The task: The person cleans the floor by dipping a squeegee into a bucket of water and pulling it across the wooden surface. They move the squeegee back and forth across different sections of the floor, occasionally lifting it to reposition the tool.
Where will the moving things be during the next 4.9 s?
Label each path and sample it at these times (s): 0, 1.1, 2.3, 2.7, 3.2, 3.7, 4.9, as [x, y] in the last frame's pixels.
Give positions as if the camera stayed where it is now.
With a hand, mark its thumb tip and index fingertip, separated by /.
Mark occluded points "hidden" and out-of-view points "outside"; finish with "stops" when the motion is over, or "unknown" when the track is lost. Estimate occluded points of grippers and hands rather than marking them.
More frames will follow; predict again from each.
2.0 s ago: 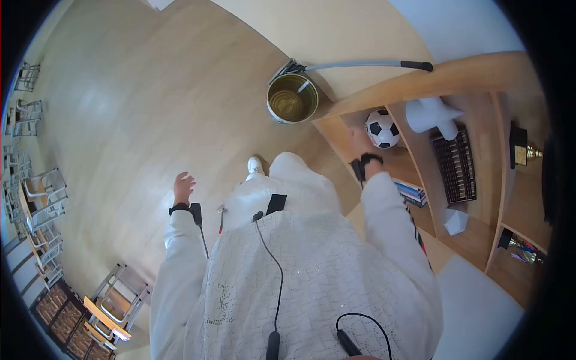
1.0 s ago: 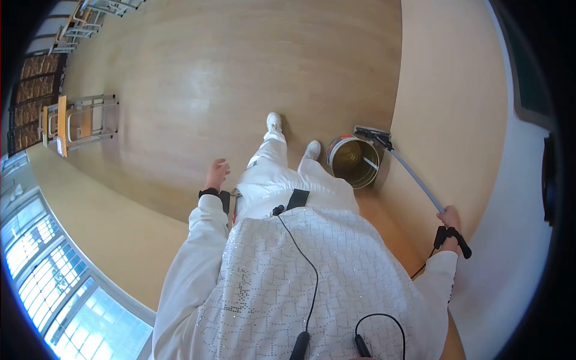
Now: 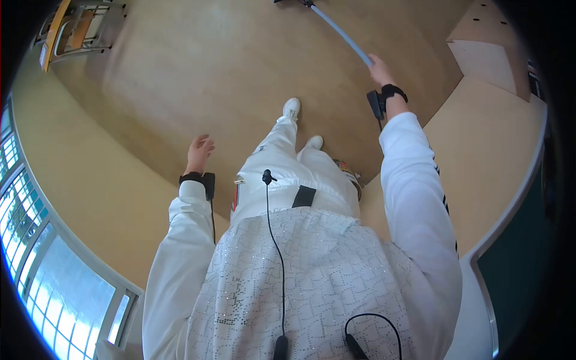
long-handled gray squeegee: [340, 32] [402, 233] [408, 229] [417, 222] [424, 225] [419, 196] [401, 221]
left hand: [210, 142]/[209, 135] [259, 153]/[256, 144] [267, 160]/[267, 151] [269, 161]/[268, 152] [258, 154]/[257, 146] [268, 159]/[267, 150] [253, 163]/[251, 157]
right hand: [368, 61]/[368, 56] [412, 268]/[413, 262] [420, 251]/[421, 249] [429, 242]/[429, 241] [438, 250]/[438, 246] [426, 233]/[428, 226] [412, 257]/[413, 252]

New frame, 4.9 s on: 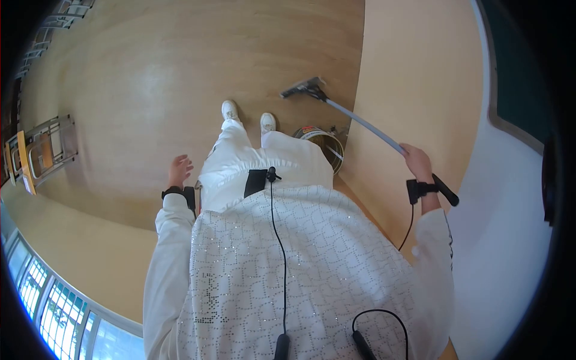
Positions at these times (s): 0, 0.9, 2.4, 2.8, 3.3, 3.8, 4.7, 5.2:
long-handled gray squeegee: [369, 126] [370, 134] [355, 67] [363, 80] [371, 81] [360, 71] [357, 60] [290, 25]
left hand: [187, 159]/[187, 156] [184, 164]/[183, 161] [162, 143]/[163, 141] [158, 134]/[159, 131] [161, 138]/[161, 135] [164, 143]/[165, 141] [165, 117]/[165, 114] [168, 156]/[168, 154]
right hand: [405, 150]/[403, 145] [407, 164]/[401, 151] [390, 66]/[390, 64] [390, 82]/[390, 80] [401, 83]/[401, 84] [390, 70]/[389, 72] [418, 49]/[416, 53] outside/[308, 7]

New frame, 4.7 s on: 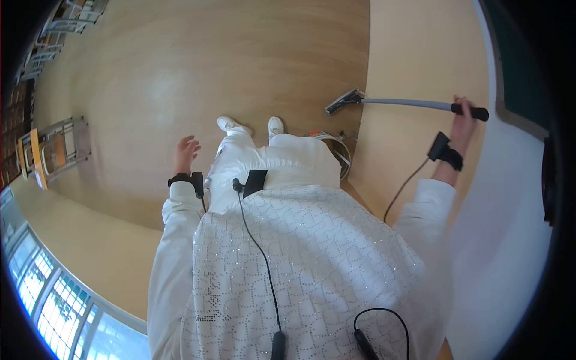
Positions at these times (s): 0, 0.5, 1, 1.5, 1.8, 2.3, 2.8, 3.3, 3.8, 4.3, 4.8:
long-handled gray squeegee: [405, 102] [345, 58] [258, 58] [318, 75] [375, 102] [359, 111] [339, 125] [305, 112] [222, 91] [171, 121] [252, 94]
left hand: [194, 141]/[194, 137] [196, 180]/[195, 177] [193, 184]/[192, 181] [193, 192]/[194, 188] [188, 157]/[188, 153] [194, 167]/[194, 164] [197, 175]/[197, 173] [190, 163]/[192, 160] [182, 172]/[184, 169] [193, 204]/[194, 201] [205, 202]/[205, 200]
right hand: [465, 99]/[462, 102] [361, 25]/[366, 40] [275, 42]/[279, 51] [357, 74]/[354, 75] [420, 110]/[416, 114] [389, 133]/[381, 125] [372, 161]/[370, 155] [350, 153]/[354, 149] [296, 108]/[297, 99] [213, 104]/[211, 98] [320, 93]/[310, 88]

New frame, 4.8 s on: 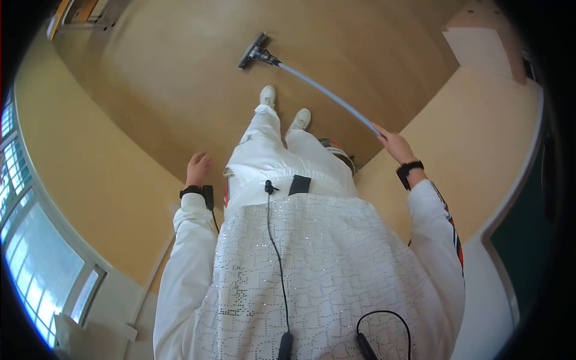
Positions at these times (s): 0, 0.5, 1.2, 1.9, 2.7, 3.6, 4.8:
long-handled gray squeegee: [324, 90] [398, 181] [420, 193] [420, 71] [381, 194] [399, 202] [421, 201]
left hand: [207, 156]/[206, 153] [223, 119]/[224, 114] [204, 129]/[206, 125] [177, 179]/[175, 175] [229, 107]/[231, 102] [194, 131]/[197, 127] [214, 110]/[215, 106]
right hand: [381, 138]/[376, 126] [420, 247]/[423, 235] [451, 251]/[452, 243] [428, 109]/[427, 105] [374, 255]/[377, 246] [423, 262]/[428, 245] [451, 255]/[455, 245]

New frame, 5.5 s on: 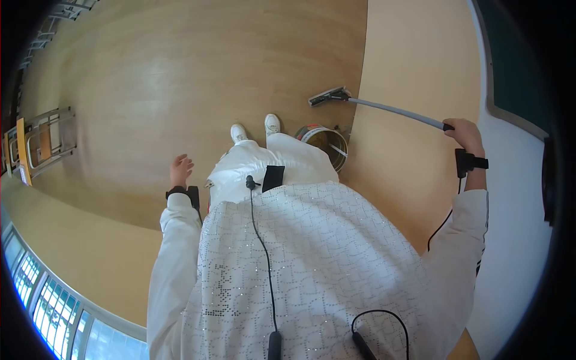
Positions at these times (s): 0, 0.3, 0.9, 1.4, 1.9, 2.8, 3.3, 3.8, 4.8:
long-handled gray squeegee: [392, 109] [384, 94] [343, 90] [400, 152] [414, 145] [380, 139] [382, 167] [393, 126] [377, 103]
left hand: [187, 158]/[187, 154] [196, 153]/[197, 148] [190, 164]/[190, 160] [208, 144]/[208, 140] [215, 156]/[214, 152] [196, 158]/[196, 153] [197, 151]/[198, 148] [185, 169]/[185, 165] [182, 165]/[183, 161]
right hand: [449, 134]/[449, 127] [447, 123]/[446, 112] [404, 140]/[394, 125] [445, 197]/[439, 181] [458, 186]/[458, 176] [400, 195]/[401, 185] [420, 213]/[420, 203] [453, 165]/[450, 153] [432, 133]/[427, 118]

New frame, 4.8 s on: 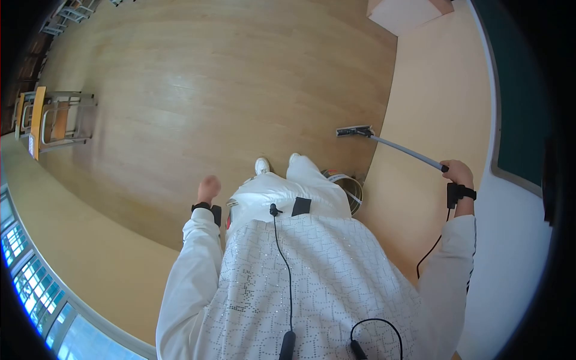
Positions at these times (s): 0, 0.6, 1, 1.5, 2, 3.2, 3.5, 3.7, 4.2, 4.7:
long-handled gray squeegee: [405, 150] [413, 153] [416, 133] [399, 141] [370, 247] [324, 114] [251, 50] [226, 46] [283, 97] [360, 228]
left hand: [216, 181]/[217, 178] [228, 202]/[226, 198] [239, 241]/[236, 235] [243, 234]/[239, 226] [232, 216]/[232, 209] [210, 244]/[210, 240] [218, 262]/[218, 259] [216, 265]/[215, 262] [206, 253]/[205, 249] [190, 208]/[191, 203]
right hand: [448, 177]/[444, 165] [461, 167]/[460, 156] [446, 166]/[446, 159] [409, 192]/[411, 180] [373, 302]/[378, 291] [430, 103]/[410, 84] [323, 47]/[320, 38] [279, 49]/[275, 39] [345, 140]/[337, 123] [389, 294]/[392, 278]

